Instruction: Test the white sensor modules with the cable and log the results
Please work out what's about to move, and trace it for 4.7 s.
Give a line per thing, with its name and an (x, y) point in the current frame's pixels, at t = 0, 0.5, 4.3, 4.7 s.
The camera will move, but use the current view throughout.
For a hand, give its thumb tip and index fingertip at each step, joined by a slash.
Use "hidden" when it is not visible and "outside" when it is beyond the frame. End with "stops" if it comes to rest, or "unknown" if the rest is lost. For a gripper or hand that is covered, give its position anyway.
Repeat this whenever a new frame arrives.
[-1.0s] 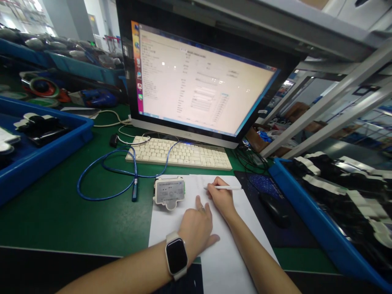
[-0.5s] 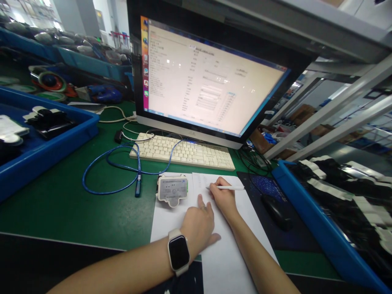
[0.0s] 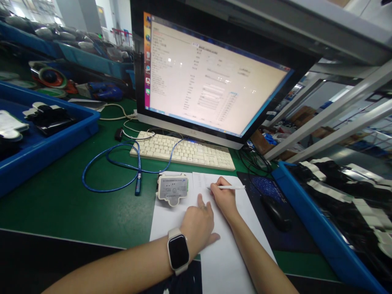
white pen: (228, 187) (229, 188) (226, 174) (226, 174)
white sensor module: hidden hidden (373, 178) (333, 160)
right hand: (213, 185)/(216, 191) (214, 185)/(218, 192) (377, 187)/(386, 183) (344, 176)/(345, 164)

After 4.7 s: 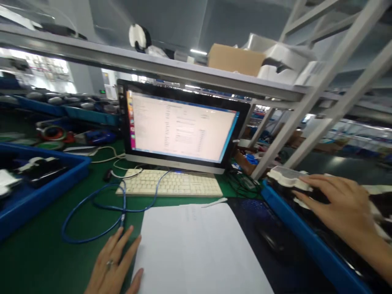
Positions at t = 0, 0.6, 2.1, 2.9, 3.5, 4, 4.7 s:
white sensor module: (289, 180) (142, 223) (153, 224) stops
left hand: (137, 270)/(141, 241) (131, 265)/(122, 236) (151, 239)/(143, 212) stops
right hand: (300, 194)/(300, 183) (152, 235)/(152, 225) (154, 226)/(159, 211) stops

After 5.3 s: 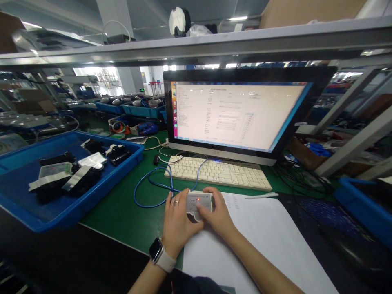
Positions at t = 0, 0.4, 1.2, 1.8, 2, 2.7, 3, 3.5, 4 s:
blue test cable: (154, 187) (154, 187) (154, 187) (154, 187) (154, 187) (154, 187) (155, 184) (161, 171) (164, 168)
left hand: (196, 216)/(190, 192) (197, 216)/(190, 192) (197, 216)/(190, 191) (197, 216)/(189, 191) (197, 216)/(190, 191) (194, 213)/(180, 187) (176, 199)/(171, 197) (188, 191)/(185, 183) (191, 194)/(191, 185)
right hand: (200, 204)/(203, 193) (200, 204)/(203, 192) (200, 205)/(203, 193) (200, 205)/(203, 193) (200, 205)/(203, 193) (203, 203)/(203, 192) (198, 217)/(201, 190) (198, 212)/(201, 188) (197, 213)/(201, 189)

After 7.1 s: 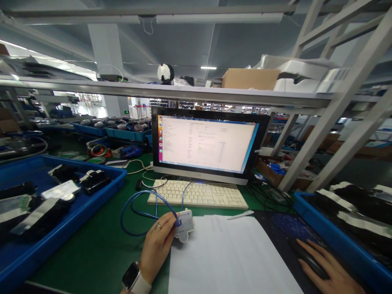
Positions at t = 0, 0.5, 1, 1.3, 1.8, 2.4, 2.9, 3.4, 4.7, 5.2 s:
white pen: (241, 215) (241, 215) (233, 217) (244, 209) (238, 205) (237, 225) (236, 225) (237, 225) (243, 218) (248, 224)
blue test cable: (145, 209) (127, 207) (137, 215) stops
black computer mouse: (291, 245) (271, 230) (307, 258) stops
left hand: (172, 227)/(178, 217) (155, 217)/(149, 204) (172, 237)/(181, 226) outside/(239, 278) outside/(241, 269) outside/(242, 268) outside/(242, 268) outside/(242, 268) (238, 282)/(240, 270) (239, 282)/(238, 270)

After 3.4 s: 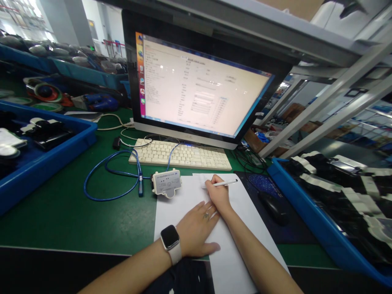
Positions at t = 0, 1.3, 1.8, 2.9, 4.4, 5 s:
white pen: (222, 184) (229, 178) (233, 183) (235, 182) (227, 186) (227, 186)
left hand: (222, 250)/(220, 215) (214, 223)/(216, 215) (215, 223)/(215, 215) (221, 251)/(218, 215) (221, 250)/(218, 217) unknown
right hand: (208, 183)/(213, 188) (213, 177)/(214, 179) (215, 179)/(217, 185) (218, 179)/(220, 182) (214, 186)/(217, 190) (215, 186)/(217, 190)

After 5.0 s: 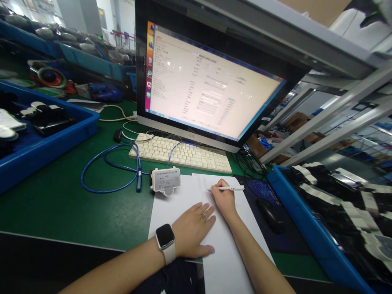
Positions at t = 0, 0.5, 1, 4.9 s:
right hand: (214, 187)/(217, 192) (215, 187)/(217, 192) (215, 187)/(218, 191) (225, 183)/(235, 171)

